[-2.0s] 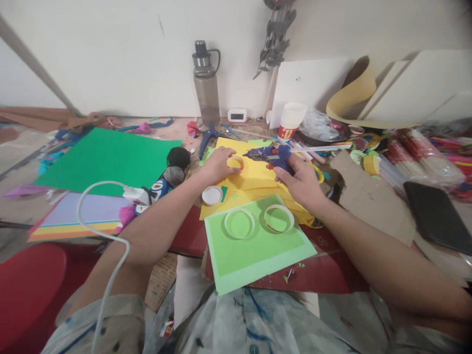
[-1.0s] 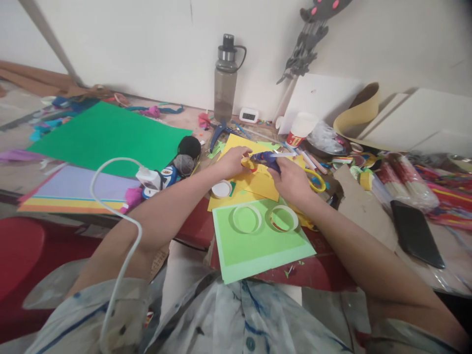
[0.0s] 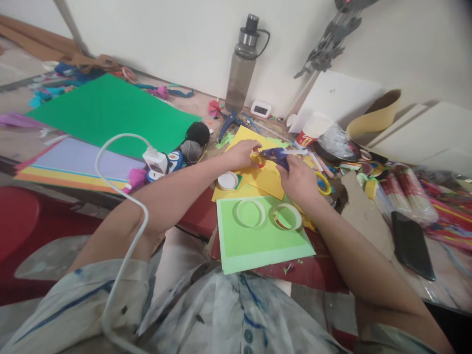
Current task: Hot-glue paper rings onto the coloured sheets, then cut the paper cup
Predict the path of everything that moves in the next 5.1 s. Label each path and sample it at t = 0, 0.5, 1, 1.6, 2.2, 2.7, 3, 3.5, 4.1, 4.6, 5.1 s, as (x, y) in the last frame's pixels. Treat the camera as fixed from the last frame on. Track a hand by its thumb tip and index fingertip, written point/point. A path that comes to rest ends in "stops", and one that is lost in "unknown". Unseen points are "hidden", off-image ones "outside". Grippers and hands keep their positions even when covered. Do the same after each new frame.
small yellow paper sheet: (265, 177) (262, 178) (261, 177) (260, 179) (253, 175) (255, 177) (258, 178) (262, 179) stops

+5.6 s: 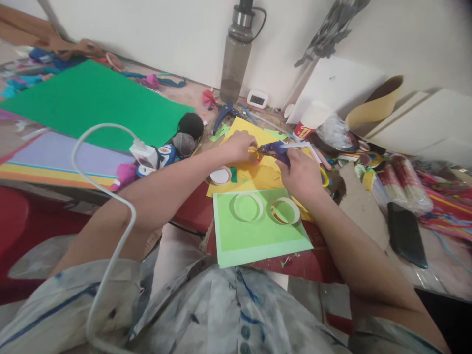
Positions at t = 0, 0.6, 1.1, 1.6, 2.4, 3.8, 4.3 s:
blue hot glue gun: (276, 150) (279, 152) (275, 150) (283, 147) (289, 149) (278, 156) (281, 152)
small red and white paper ring: (254, 153) (254, 154) (254, 154) (256, 155) (257, 160) (263, 168) (263, 168)
left hand: (256, 164)/(254, 149) (259, 164)/(251, 145) (256, 164)/(254, 147) (259, 164)/(256, 145) (249, 167)/(248, 148) (257, 148)/(251, 150) (242, 139)/(234, 140)
right hand: (279, 162)/(281, 156) (283, 164)/(284, 158) (278, 161)/(278, 156) (285, 159)/(287, 153) (291, 161)/(290, 150) (281, 166)/(279, 162) (285, 163)/(282, 159)

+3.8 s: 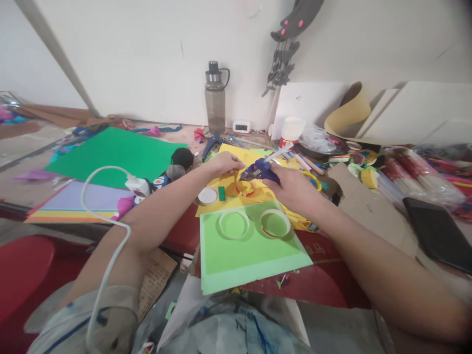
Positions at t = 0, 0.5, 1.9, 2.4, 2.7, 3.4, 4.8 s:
blue hot glue gun: (261, 170) (263, 166) (259, 168) (267, 166) (268, 163) (290, 149) (302, 153)
small red and white paper ring: (245, 185) (245, 185) (239, 180) stops
wider red and white paper ring: (275, 224) (275, 224) (275, 224) (275, 224) (275, 224) (275, 224) (246, 163)
small yellow paper sheet: (249, 191) (246, 188) (243, 190) (241, 190) (247, 170) stops
left hand: (245, 167)/(239, 170) (230, 162)/(225, 164) (241, 187)/(243, 173) (237, 183)/(238, 164) (229, 168)/(226, 163) (243, 176)/(238, 176) (249, 172)/(250, 156)
right hand: (265, 179)/(265, 176) (268, 176)/(266, 173) (263, 178)/(263, 175) (269, 177)/(269, 169) (267, 172)/(268, 175) (280, 160)/(289, 157) (289, 162)/(298, 161)

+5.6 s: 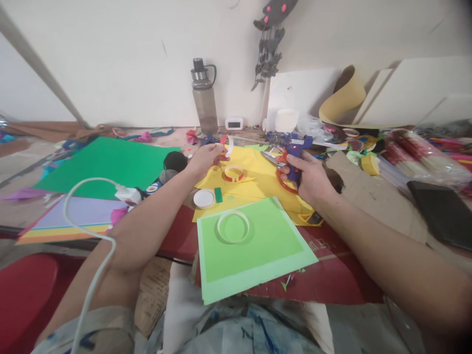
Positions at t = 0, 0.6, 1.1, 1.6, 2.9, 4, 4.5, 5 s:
blue hot glue gun: (294, 148) (293, 149) (293, 148) (291, 149) (286, 151) stops
wider red and white paper ring: (226, 148) (224, 152) (222, 149) (230, 157) (228, 166) (231, 172) stops
left hand: (224, 144)/(225, 152) (225, 145)/(223, 152) (221, 137)/(221, 147) (227, 147)/(222, 158) (228, 174)/(226, 156) (232, 182)/(231, 169) (231, 179)/(232, 168) (234, 177)/(233, 167)
right hand: (282, 158)/(291, 157) (280, 160)/(289, 158) (280, 160)/(289, 157) (279, 160)/(288, 159) (279, 162)/(283, 160) stops

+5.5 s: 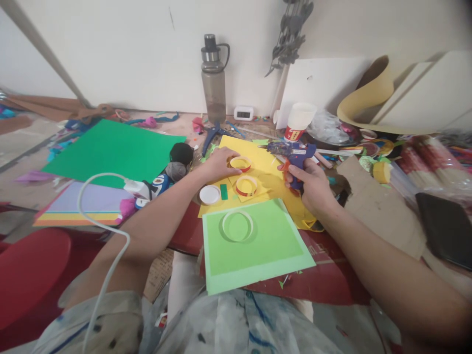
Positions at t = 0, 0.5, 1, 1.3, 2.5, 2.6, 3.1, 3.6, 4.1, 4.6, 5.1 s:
small red and white paper ring: (246, 187) (246, 187) (246, 187) (246, 187) (246, 187) (246, 187) (256, 190) (264, 185) (267, 184) (267, 184) (262, 189)
wider red and white paper ring: (240, 164) (247, 160) (250, 160) (251, 161) (251, 166) (251, 166) (248, 167) (249, 164) (246, 164) (246, 167) (243, 168)
small yellow paper sheet: (246, 181) (246, 181) (246, 181) (246, 181) (246, 181) (246, 181) (255, 183) (257, 179) (257, 179) (257, 179) (252, 183)
left hand: (241, 173)/(239, 160) (249, 167)/(246, 157) (251, 170)/(248, 151) (250, 168)/(248, 158) (247, 174)/(249, 156) (246, 174)/(248, 157) (243, 178)/(244, 157) (250, 176)/(240, 166) (245, 176)/(243, 156) (245, 177)/(244, 165) (241, 178)/(241, 165)

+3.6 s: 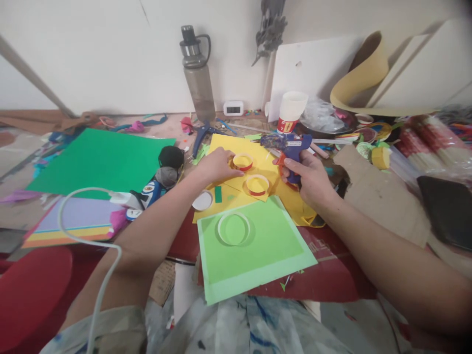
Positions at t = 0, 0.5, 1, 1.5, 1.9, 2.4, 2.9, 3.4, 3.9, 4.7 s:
blue hot glue gun: (291, 147) (292, 145) (291, 144) (288, 145) (290, 144) (290, 145) (291, 145) (284, 147) (295, 121) (270, 135)
small red and white paper ring: (257, 185) (260, 184) (260, 184) (256, 188) (268, 180) stops
left hand: (244, 175)/(234, 165) (239, 175)/(236, 154) (240, 176)/(237, 163) (236, 177)/(235, 163) (244, 174)/(237, 161) (244, 171)/(240, 162) (244, 172)/(241, 156) (247, 170)/(242, 159) (245, 168)/(241, 155) (247, 171)/(242, 159)
right hand: (280, 160)/(287, 158) (282, 160)/(288, 157) (281, 159)/(289, 158) (279, 158)/(284, 160) (281, 159)/(288, 158) (281, 160)/(287, 159) (279, 158)/(288, 159) (277, 163)/(283, 151) (280, 143)/(284, 131) (268, 154)/(267, 139)

